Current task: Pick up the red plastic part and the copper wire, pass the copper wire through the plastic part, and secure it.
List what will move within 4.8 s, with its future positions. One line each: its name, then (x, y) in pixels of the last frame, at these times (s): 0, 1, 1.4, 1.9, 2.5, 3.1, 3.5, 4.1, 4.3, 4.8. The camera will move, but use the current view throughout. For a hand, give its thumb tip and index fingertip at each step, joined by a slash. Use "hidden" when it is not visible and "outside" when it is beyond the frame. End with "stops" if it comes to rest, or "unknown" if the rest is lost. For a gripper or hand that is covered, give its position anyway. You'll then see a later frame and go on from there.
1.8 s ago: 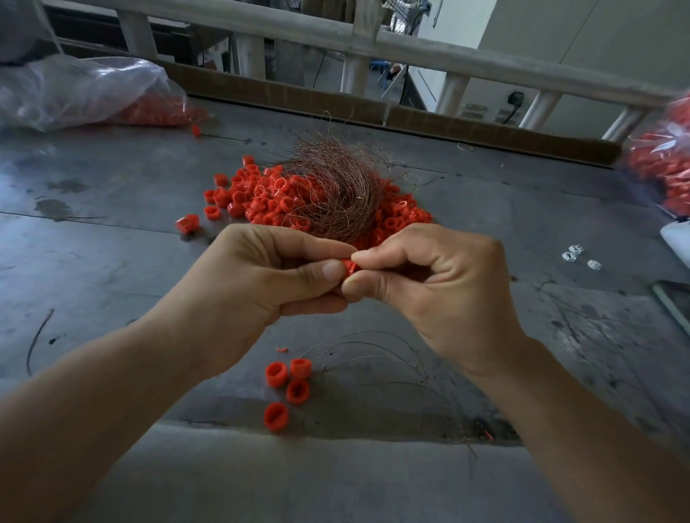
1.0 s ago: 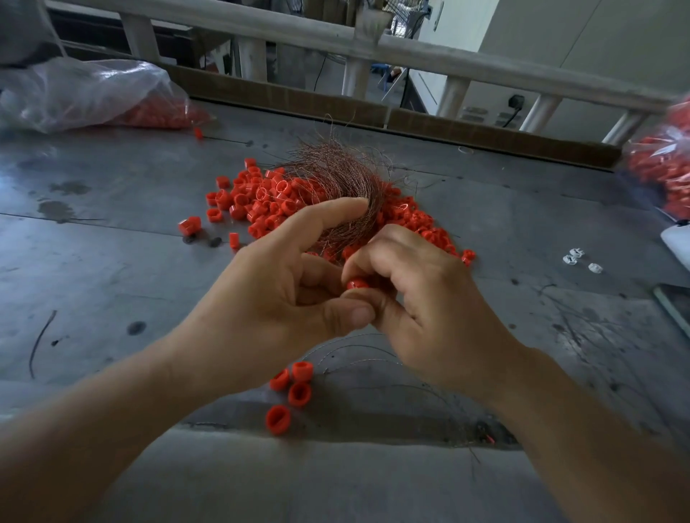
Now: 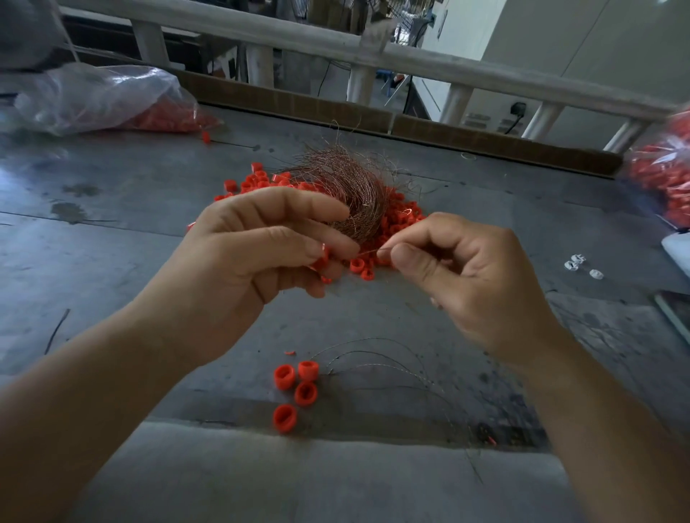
red plastic cap: (321, 257) (300, 357) stops
thin copper wire: (372, 252) (351, 353) (366, 339) stops
red plastic cap: hidden hidden (242, 242) (346, 289) (352, 300) (351, 280) (350, 281) (340, 254) (344, 257) (349, 251)
thin copper wire: hidden hidden hidden hidden hidden (374, 201) (357, 260) (391, 227) (376, 240) (368, 256)
left hand: (319, 282)/(354, 240) (268, 249)/(265, 243) (243, 243)/(246, 234) (357, 315)/(367, 281) (354, 317)/(364, 298) (367, 305)/(372, 275) (363, 304)/(374, 272) (354, 288)/(372, 240) (356, 293)/(375, 241) (356, 285)/(374, 232)
right hand: (384, 249)/(375, 257) (346, 355)/(361, 345) (356, 314)/(372, 315) (389, 257)/(392, 259) (374, 204)/(365, 198) (399, 206)/(384, 174) (359, 258)/(360, 237) (407, 214)/(413, 216) (387, 236)/(385, 240) (368, 255)/(368, 255)

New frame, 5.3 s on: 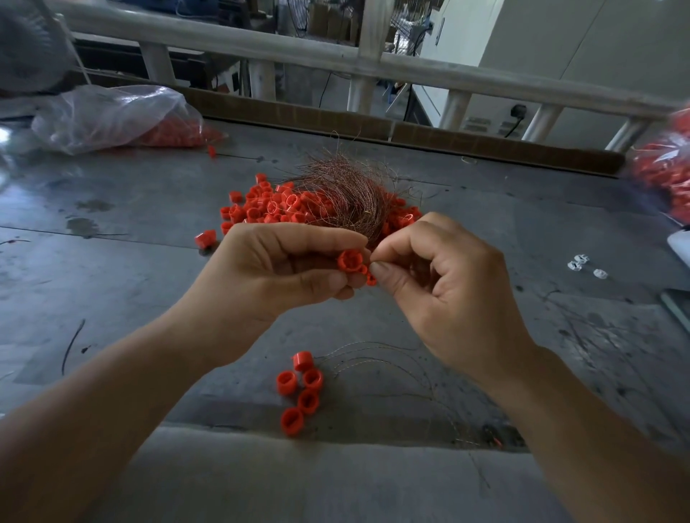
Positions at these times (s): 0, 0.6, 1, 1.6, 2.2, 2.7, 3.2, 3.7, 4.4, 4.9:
red plastic cap: (350, 260) (350, 257) (363, 277) (356, 266) (359, 277) (357, 277) (350, 278) (351, 278) (351, 282) (362, 294)
thin copper wire: (368, 262) (370, 261) (379, 289) (418, 316) (400, 320) (398, 326) (390, 332) (387, 331) (380, 342) (387, 364)
small red plastic insert: hidden hidden hidden hidden (416, 251) (389, 262) (358, 278) (359, 278) (357, 282) (365, 294)
left hand: (359, 302)/(375, 238) (356, 305)/(370, 239) (352, 296)/(385, 262) (343, 293)/(374, 256) (353, 299)/(381, 260) (348, 300)/(370, 281) (349, 301)/(374, 268) (348, 299)/(373, 264) (347, 300)/(373, 275) (367, 314)/(379, 261)
right hand: (370, 262)/(371, 265) (374, 262)/(364, 261) (353, 302)/(374, 275) (450, 261)/(447, 260) (411, 258)/(409, 245) (393, 273)/(377, 257) (347, 293)/(350, 265) (345, 292)/(346, 261) (346, 295)/(349, 255) (338, 302)/(334, 279)

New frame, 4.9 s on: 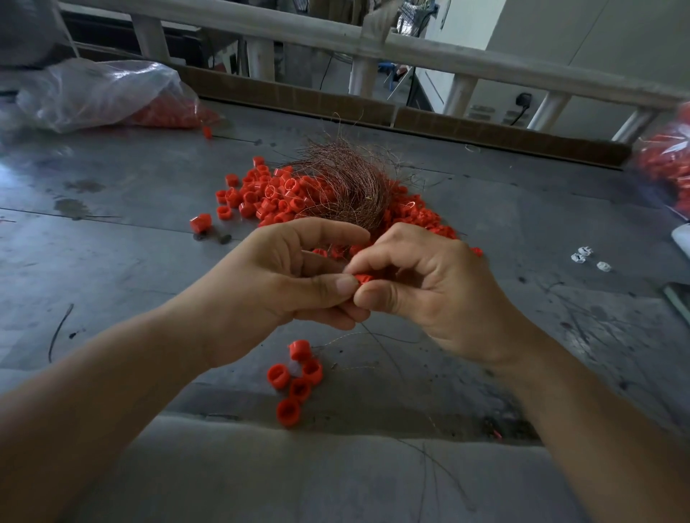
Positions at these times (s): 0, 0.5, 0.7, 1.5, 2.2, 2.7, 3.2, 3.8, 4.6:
red plastic cap: (363, 280) (362, 283) (361, 280) (358, 267) (364, 291) (367, 287) (335, 227) (316, 282) (298, 333)
thin copper wire: (388, 354) (399, 375) (400, 371) (393, 357) (391, 370) (407, 353) (367, 251) (355, 322) (357, 336)
left hand: (368, 301)/(382, 247) (367, 314)/(375, 214) (379, 287)/(393, 230) (353, 289)/(384, 267) (393, 340)/(395, 206) (393, 324)/(396, 203) (325, 231)/(363, 220) (331, 332)/(345, 318) (264, 234)/(275, 203)
right hand: (338, 288)/(334, 265) (347, 283)/(350, 284) (339, 284)/(341, 290) (345, 279)/(352, 238) (340, 292)/(343, 291) (334, 296)/(347, 294) (372, 263)/(359, 266) (357, 315)/(355, 319) (348, 301)/(357, 307)

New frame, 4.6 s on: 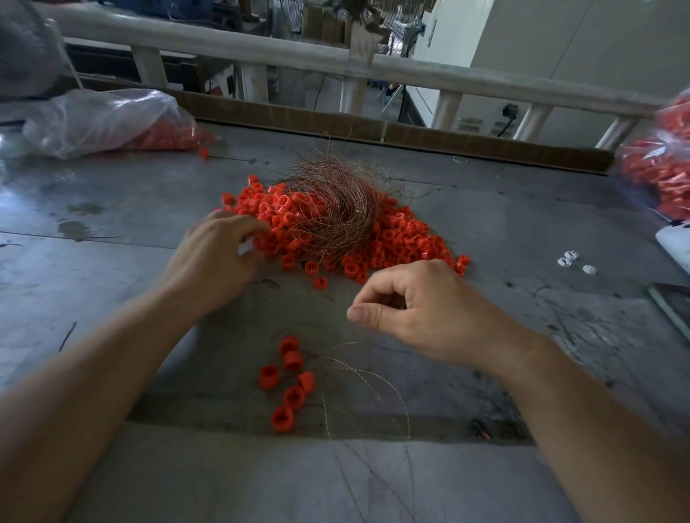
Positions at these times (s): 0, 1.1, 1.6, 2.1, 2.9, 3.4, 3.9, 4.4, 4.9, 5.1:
red plastic cap: (260, 242) hidden hidden hidden (346, 291) (345, 292) (334, 278) (336, 244) (337, 251) (337, 251)
thin copper wire: hidden hidden hidden hidden hidden (361, 213) (412, 158) (354, 247) (352, 253) (352, 258)
left hand: (259, 249)/(268, 219) (356, 315)/(360, 305) (355, 315)/(361, 301) (349, 309)/(360, 288) (365, 305)/(369, 291) (362, 312)/(365, 300) (359, 299)/(360, 286) (340, 272)/(348, 244) (333, 278)/(350, 242) (334, 280)/(351, 242)
right hand: (337, 310)/(347, 316) (362, 239)/(361, 228) (346, 250)/(349, 233) (365, 215)/(355, 207) (364, 226)/(357, 208) (371, 212)/(362, 208) (435, 150)/(437, 135) (354, 245)/(352, 249) (352, 256)/(339, 246) (346, 257)/(354, 234)

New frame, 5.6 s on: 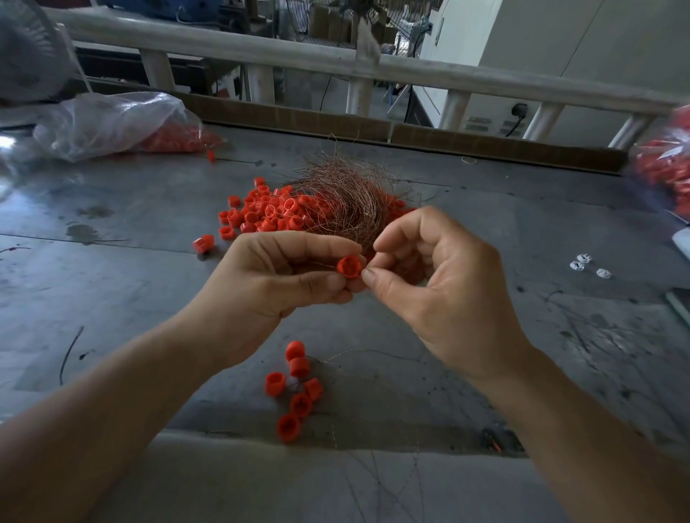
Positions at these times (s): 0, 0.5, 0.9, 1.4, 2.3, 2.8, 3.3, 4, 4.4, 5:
thin copper wire: (362, 270) (360, 272) (362, 274) (368, 271) (409, 316) (410, 319) (405, 317) (383, 324) (382, 325) (373, 331)
small red plastic insert: hidden hidden hidden hidden hidden hidden hidden (389, 263) (369, 266) (353, 274)
left hand: (345, 292)/(365, 253) (332, 288)/(360, 253) (333, 291)/(359, 256) (332, 286)/(359, 252) (336, 292)/(360, 263) (336, 294)/(361, 264) (338, 292)/(363, 265) (337, 297)/(365, 274) (338, 296)/(366, 271) (341, 296)/(361, 277)
right hand: (353, 272)/(370, 253) (350, 276)/(368, 259) (354, 276)/(365, 262) (364, 272)/(382, 257) (443, 234)/(448, 236) (421, 268)/(426, 268) (420, 268)/(420, 259) (377, 287)/(378, 252) (364, 288)/(356, 243) (340, 291)/(339, 262)

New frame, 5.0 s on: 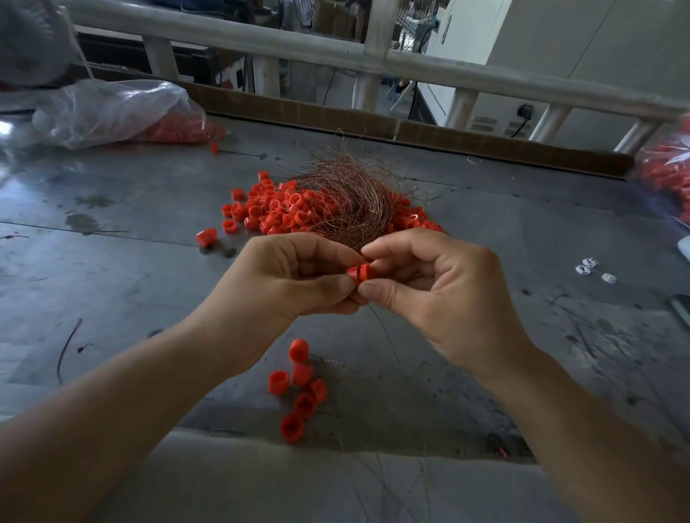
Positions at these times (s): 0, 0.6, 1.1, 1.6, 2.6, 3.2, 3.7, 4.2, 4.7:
red plastic cap: (355, 274) (357, 279) (354, 284) (356, 284) (359, 294) (364, 310) (342, 289) (318, 265) hidden
thin copper wire: (385, 331) (384, 341) (380, 346) (376, 350) (376, 365) (384, 383) (393, 376) (352, 278) (351, 353)
small red plastic insert: (364, 272) (365, 279) (361, 284) (363, 284) (365, 294) hidden hidden hidden hidden
left hand: (352, 294)/(373, 275) (355, 302)/(370, 282) (352, 300)/(365, 277) (355, 300)/(366, 280) (354, 314)/(380, 296) (386, 351)/(394, 241) (390, 318)/(386, 238) (331, 276)/(343, 254) (342, 352)/(334, 355)
right hand: (350, 289)/(351, 259) (351, 298)/(354, 268) (349, 299)/(353, 269) (352, 295)/(353, 273) (348, 306)/(355, 283) (347, 317)/(345, 306) (336, 321)/(342, 307) (364, 286)/(362, 284) (351, 343)/(352, 345)

